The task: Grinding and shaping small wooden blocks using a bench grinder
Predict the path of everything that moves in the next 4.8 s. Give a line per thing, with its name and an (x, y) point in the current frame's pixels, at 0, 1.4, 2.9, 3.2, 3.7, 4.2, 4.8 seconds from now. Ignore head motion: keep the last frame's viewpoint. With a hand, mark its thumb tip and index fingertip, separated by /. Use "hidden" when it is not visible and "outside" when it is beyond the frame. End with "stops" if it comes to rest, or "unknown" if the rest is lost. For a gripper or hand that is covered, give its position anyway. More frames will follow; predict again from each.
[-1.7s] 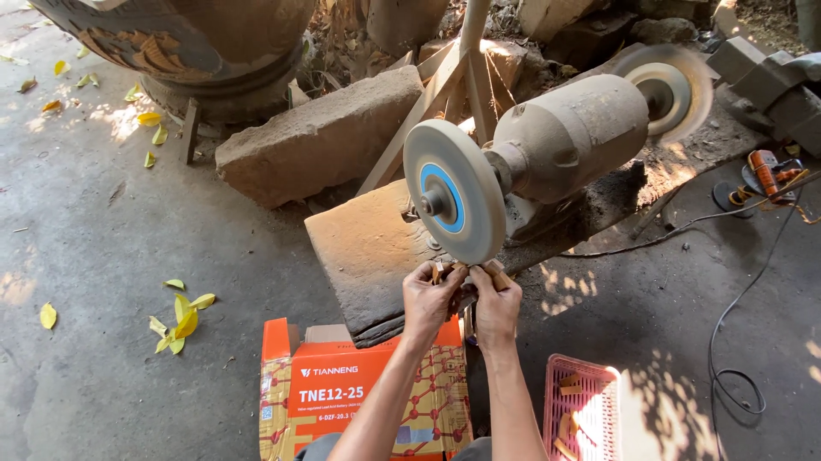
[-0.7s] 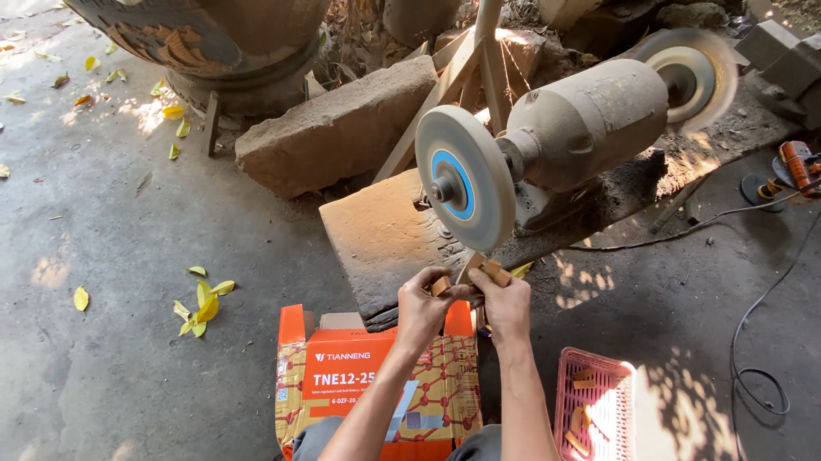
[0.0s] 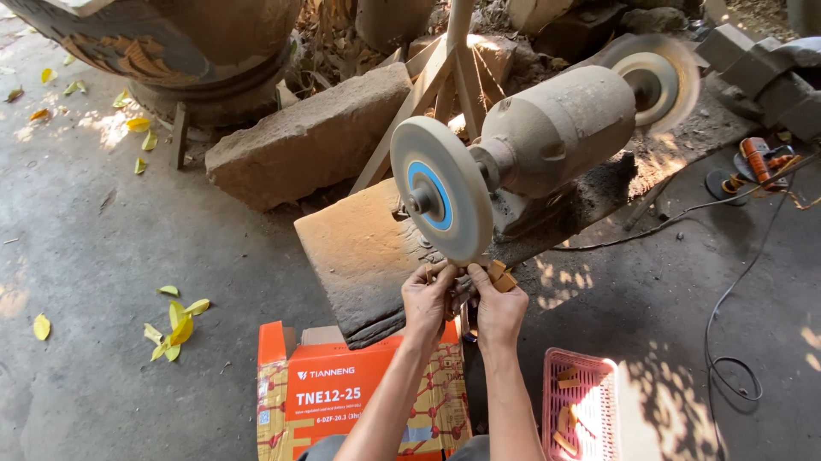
bunch of small wooden blocks: (502, 275) (480, 278) (480, 285) (492, 302) (485, 284) (485, 288) (479, 280)
small wooden block: (460, 266) (444, 270) hidden hidden hidden hidden hidden
small wooden block: hidden hidden hidden (465, 287) (454, 291) (453, 274) (448, 267)
left hand: (455, 264)/(452, 267) (446, 273)/(438, 278) (449, 313)/(451, 297) (442, 317)/(447, 304) (452, 305)/(451, 300) (460, 294)/(454, 289) (451, 282)/(451, 283)
right hand: (465, 266)/(474, 269) (446, 280)/(454, 272) (449, 285)/(456, 295) (482, 271)/(486, 289) (453, 283)/(462, 297) (451, 278)/(456, 275) (443, 266)/(445, 264)

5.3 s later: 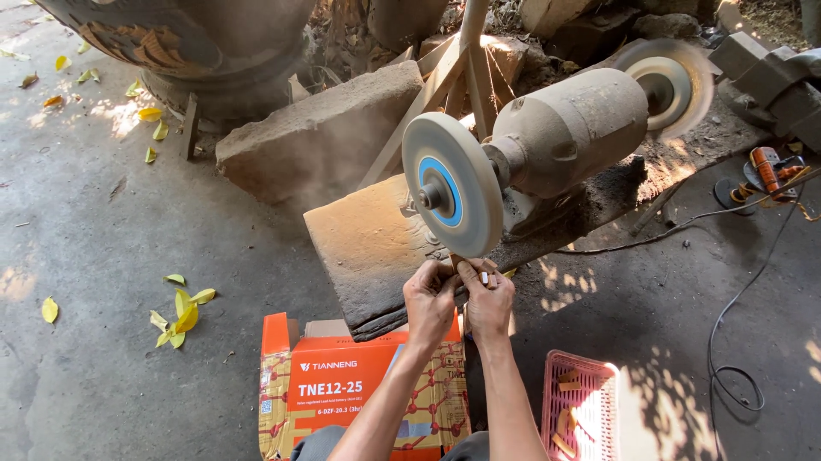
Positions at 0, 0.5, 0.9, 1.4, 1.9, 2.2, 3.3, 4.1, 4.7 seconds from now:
bunch of small wooden blocks: (489, 277) (489, 275) (492, 277) (496, 277) (498, 276) (499, 277) (505, 271) (485, 270) (485, 273)
left hand: (460, 279)/(458, 279) (461, 277)/(461, 279) (464, 277)/(465, 281) (468, 279)/(465, 280) (469, 280)/(470, 281) (470, 280)/(469, 280) (454, 260)/(455, 263) (443, 277)/(437, 271) (451, 275)/(442, 279)
right hand: (454, 261)/(457, 264) (455, 260)/(457, 264) (460, 259)/(463, 267) (464, 260)/(465, 267) (461, 262)/(463, 266) (461, 261)/(465, 268) (465, 253)/(473, 261) (454, 262)/(463, 274) (454, 275)/(459, 257)

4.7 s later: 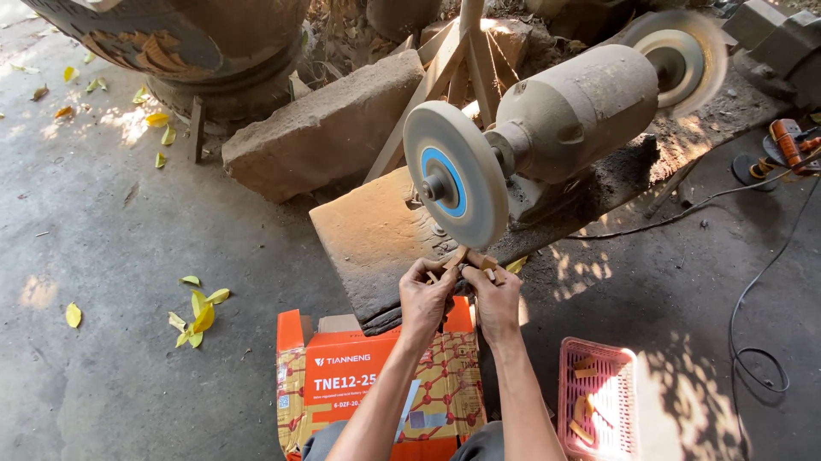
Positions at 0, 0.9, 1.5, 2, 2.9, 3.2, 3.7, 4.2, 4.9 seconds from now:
left hand: (455, 269)/(447, 273) (467, 259)/(460, 261) (458, 274)/(454, 263) (461, 258)/(459, 265) (461, 261)/(453, 266) (459, 265)/(451, 269) (459, 269)/(451, 271) (463, 275)/(453, 274) (452, 269)/(457, 300)
right hand: (457, 269)/(461, 251) (468, 261)/(473, 244) (453, 283)/(453, 270) (469, 250)/(478, 249) (456, 262)/(459, 247) (456, 266)/(459, 252) (464, 269)/(467, 252) (460, 259)/(463, 267) (457, 295)/(459, 291)

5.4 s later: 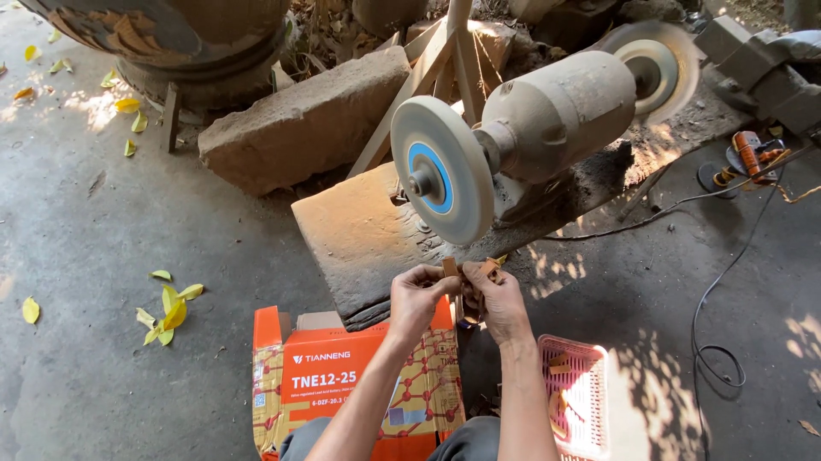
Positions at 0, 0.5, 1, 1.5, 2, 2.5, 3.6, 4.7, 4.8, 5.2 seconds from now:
left hand: (470, 282)/(457, 277) (466, 275)/(460, 275) (458, 270)/(453, 274) (458, 269)/(457, 271) (460, 268)/(459, 273) (463, 269)/(463, 273) (463, 268)/(464, 270) (451, 273)/(432, 259) (446, 272)/(439, 266) (452, 258)/(450, 261)
right hand: (464, 270)/(468, 275) (464, 265)/(468, 265) (452, 256)/(458, 256) (453, 254)/(458, 255) (453, 255)/(459, 255) (461, 257)/(466, 257) (458, 253)/(463, 256) (456, 258)/(463, 262) (451, 258)/(460, 259) (471, 253)/(476, 258)

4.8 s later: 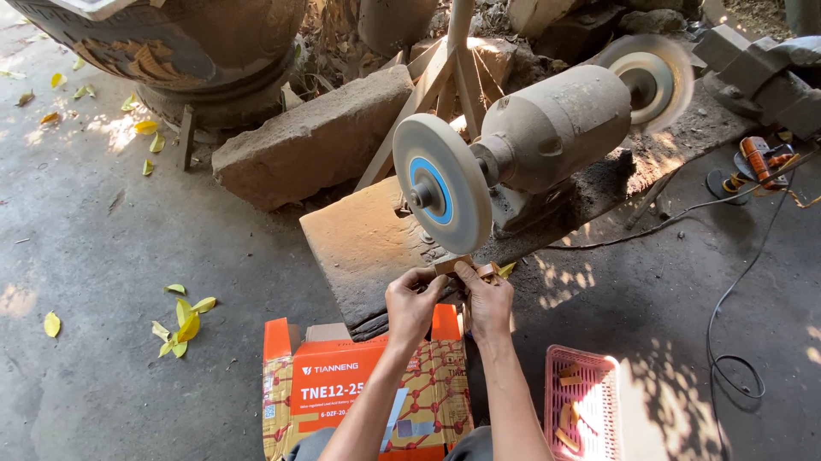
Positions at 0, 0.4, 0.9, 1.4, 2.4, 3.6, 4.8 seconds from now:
bunch of small wooden blocks: (488, 271) (503, 273) (485, 268) (487, 272) (469, 273) (488, 273) (483, 269)
left hand: (447, 279)/(441, 273) (452, 265)/(451, 268) (442, 270)/(441, 272) (452, 272)/(445, 275) (447, 272)/(439, 275) (437, 266)/(435, 268) (454, 263)/(447, 269)
right hand: (452, 265)/(461, 266) (471, 260)/(477, 265) (453, 265)/(460, 267) (453, 270)/(460, 254) (439, 272)/(443, 261) (452, 276)/(458, 266) (450, 269)/(453, 271)

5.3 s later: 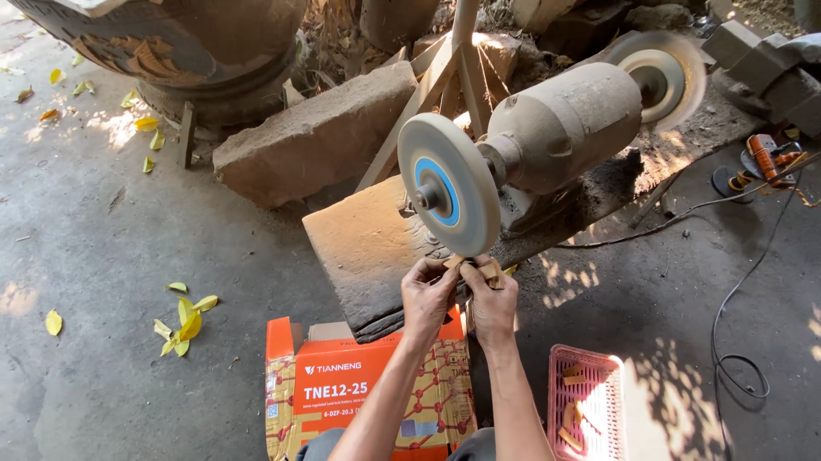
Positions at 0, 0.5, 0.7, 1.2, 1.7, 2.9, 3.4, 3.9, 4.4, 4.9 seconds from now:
bunch of small wooden blocks: (488, 268) (494, 269) (497, 272) (532, 292) (458, 273) (533, 399) stops
left hand: (458, 266)/(451, 270) (463, 260)/(457, 264) (464, 267)/(456, 270) (434, 301)/(423, 290) (306, 314)/(300, 309) (439, 283)/(434, 277) (444, 285)/(438, 282) (439, 282)/(436, 281) (448, 281)/(445, 280) (442, 279)/(442, 280)
right hand: (455, 268)/(463, 251) (459, 267)/(465, 252) (460, 268)/(466, 256) (523, 302)/(534, 303) (457, 285)/(486, 284) (437, 274)/(437, 268) (438, 271)/(440, 267) stops

